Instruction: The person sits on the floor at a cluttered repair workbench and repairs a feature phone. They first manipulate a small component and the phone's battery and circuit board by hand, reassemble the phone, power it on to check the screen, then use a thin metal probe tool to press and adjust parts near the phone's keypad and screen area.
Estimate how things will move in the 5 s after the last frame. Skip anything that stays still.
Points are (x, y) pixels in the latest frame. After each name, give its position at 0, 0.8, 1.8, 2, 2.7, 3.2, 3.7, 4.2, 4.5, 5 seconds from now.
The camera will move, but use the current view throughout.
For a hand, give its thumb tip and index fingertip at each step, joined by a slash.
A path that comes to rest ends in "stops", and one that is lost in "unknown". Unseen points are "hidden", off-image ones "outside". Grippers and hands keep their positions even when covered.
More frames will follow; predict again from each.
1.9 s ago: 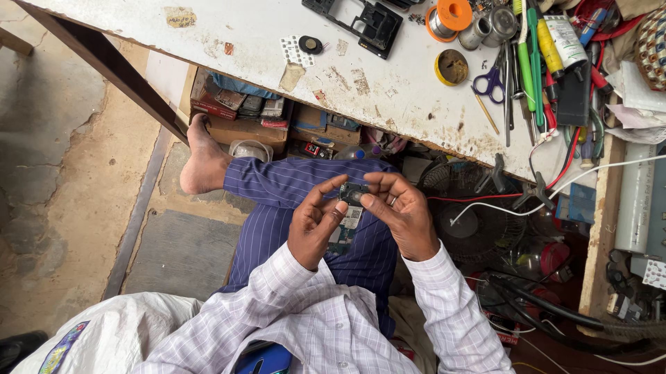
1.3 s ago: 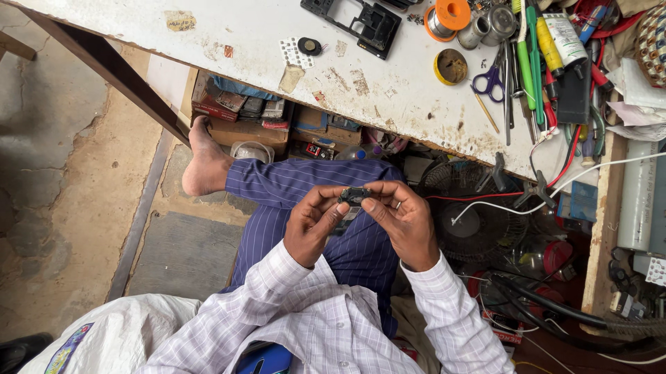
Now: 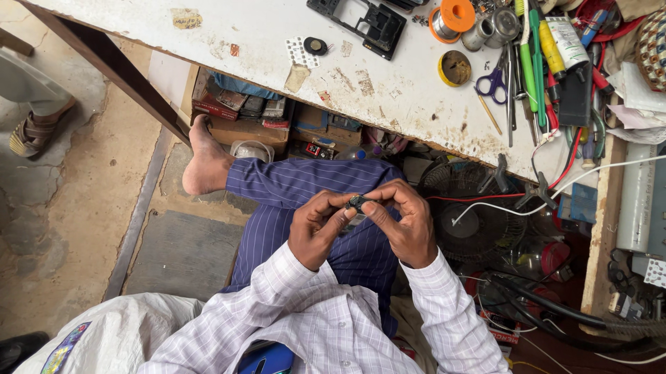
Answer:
left hand: (351, 213)/(357, 199) (346, 205)/(348, 193) (344, 192)/(339, 191) (342, 190)/(338, 190) (347, 194)/(341, 191) (346, 202)/(351, 184) stops
right hand: (365, 205)/(367, 200) (366, 193)/(367, 190) (357, 190)/(360, 188) (357, 189)/(359, 187) (359, 189)/(361, 187) (363, 191)/(359, 185) (359, 196)/(361, 187) stops

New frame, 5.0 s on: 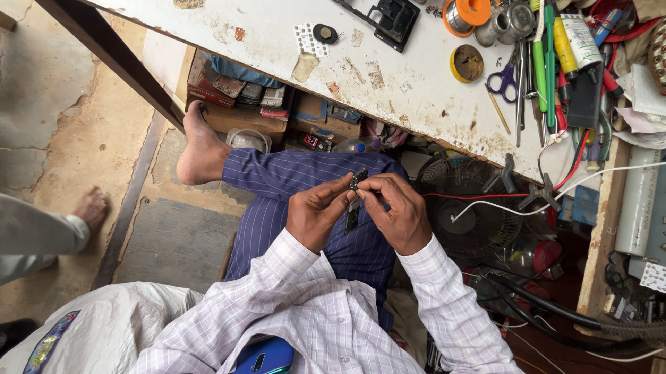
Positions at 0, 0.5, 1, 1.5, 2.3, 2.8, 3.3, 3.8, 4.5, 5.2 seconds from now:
green phone circuit board with screen: (355, 202) (354, 201) (354, 199) (355, 190) (357, 197) (352, 188) (366, 209) (364, 204) (369, 209) (373, 209)
left hand: (351, 196)/(351, 176) (351, 197)/(350, 176) (350, 196)/(350, 176) (350, 197)/(350, 177) (354, 208)/(348, 176) (350, 206)/(343, 169) (353, 207)/(360, 182) (351, 206)/(358, 194) (364, 218)/(365, 209) (365, 220)/(368, 204)
right hand: (362, 193)/(364, 184) (362, 194)/(364, 185) (363, 192)/(361, 186) (362, 194)/(364, 186) (367, 201)/(367, 195) (364, 208)/(362, 194) (372, 204)/(375, 184) (368, 212)/(376, 202) (375, 214)/(380, 205) (375, 216)/(381, 203)

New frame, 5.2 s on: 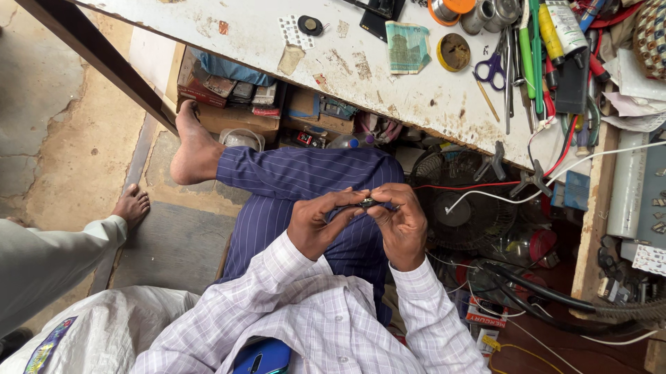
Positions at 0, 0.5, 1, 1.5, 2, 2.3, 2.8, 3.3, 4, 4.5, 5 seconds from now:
green phone circuit board with screen: (367, 203) (370, 200) (369, 200) (364, 197) (360, 195) (348, 205) (350, 207) (348, 208) (344, 199) stops
left hand: (360, 213)/(362, 198) (359, 212)/(360, 195) (357, 211)/(361, 197) (357, 204)/(360, 189) (353, 203)/(356, 191) (342, 190)/(348, 175) (340, 192)/(348, 175) (336, 194)/(348, 175) (359, 215)/(346, 174) (356, 213)/(342, 177) (352, 218)/(345, 179)
right hand: (370, 210)/(375, 196) (370, 208)/(375, 192) (370, 204)/(374, 194) (375, 196)/(370, 188) (369, 194)/(367, 185) (373, 194)/(383, 162) (375, 191)/(383, 160) (369, 188)/(374, 164) (375, 198)/(367, 187) (360, 208)/(362, 192) (349, 219)/(353, 182)

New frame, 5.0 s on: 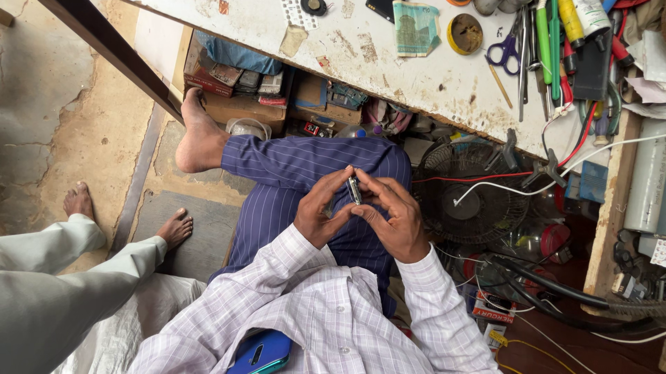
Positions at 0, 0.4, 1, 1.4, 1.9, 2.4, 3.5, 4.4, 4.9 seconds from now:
green phone circuit board with screen: (354, 190) (352, 194) (353, 189) (354, 188) (353, 190) (352, 189) (347, 185) (352, 191) (356, 206)
left hand: (358, 209)/(351, 169) (356, 211)/(350, 171) (357, 207)/(348, 165) (355, 204)/(356, 167) (354, 207)/(357, 171) (354, 208)/(355, 170) (348, 201)/(345, 165) stops
right hand: (354, 209)/(359, 172) (351, 210)/(353, 176) (356, 201)/(362, 182) (358, 200)/(364, 168) (355, 201)/(358, 172) (354, 198)/(355, 174) (343, 203)/(361, 168) (342, 201)/(357, 174) (375, 194)/(384, 166)

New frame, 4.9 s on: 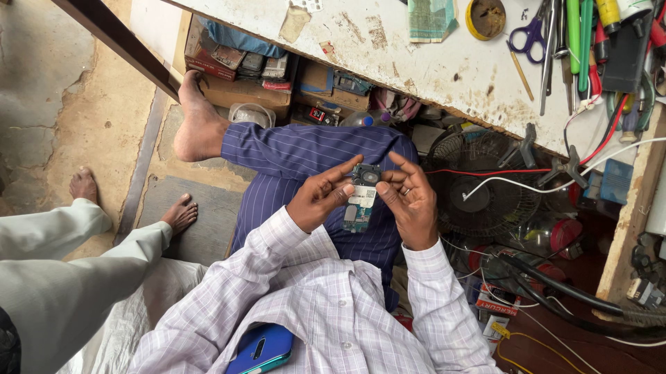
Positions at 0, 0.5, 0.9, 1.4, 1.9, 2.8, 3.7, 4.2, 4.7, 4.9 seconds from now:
green phone circuit board with screen: (361, 198) (364, 192) (368, 193) (366, 199) (366, 198) (369, 186) (389, 168) (376, 190) (365, 192) (366, 194)
left hand: (352, 189)/(359, 158) (357, 196)/(370, 177) (355, 197)/(363, 186) (353, 199)/(359, 193) (352, 197)/(358, 190) (360, 193)/(361, 181) (362, 195)/(364, 182) (364, 194)/(370, 178) (362, 196)/(366, 186) (360, 196)/(363, 187)
right hand: (381, 186)/(391, 157) (372, 194)/(378, 183) (370, 201)/(379, 190) (365, 207)/(375, 198) (365, 206)/(376, 199) (368, 201)/(379, 197) (375, 203)/(375, 199) (378, 196)/(384, 188) (371, 199)/(376, 189) (370, 200)/(373, 192)

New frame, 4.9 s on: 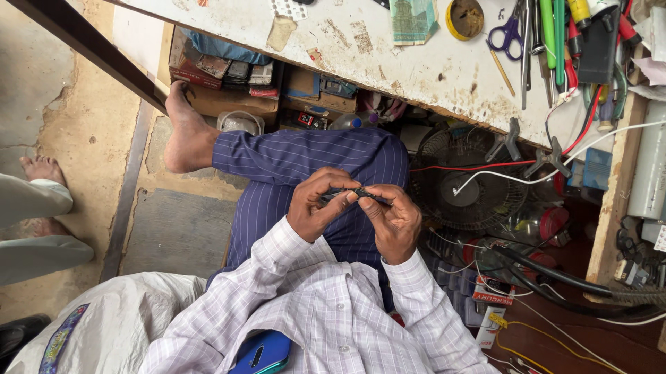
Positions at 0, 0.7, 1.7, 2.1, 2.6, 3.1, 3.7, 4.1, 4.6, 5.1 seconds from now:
green phone circuit board with screen: (359, 194) (352, 208) (354, 213) (355, 210) (355, 209) (351, 206) (362, 196) (365, 194) (354, 202) (351, 200)
left hand: (353, 197)/(356, 188) (347, 187)/(365, 171) (353, 195)/(369, 182) (351, 193)/(368, 180) (353, 192)/(367, 177) (341, 193)/(362, 182) (351, 197)/(359, 187) (349, 201)/(359, 182) (349, 184)/(352, 158) (349, 178)/(342, 153)
right hand: (364, 201)/(367, 192) (362, 200)/(366, 175) (364, 199)/(369, 176) (366, 198)/(378, 175) (363, 196)/(371, 175) (369, 200)/(383, 171) (368, 207)/(377, 200) (373, 204)/(381, 198) (379, 192)/(377, 182) (377, 186)/(376, 170)

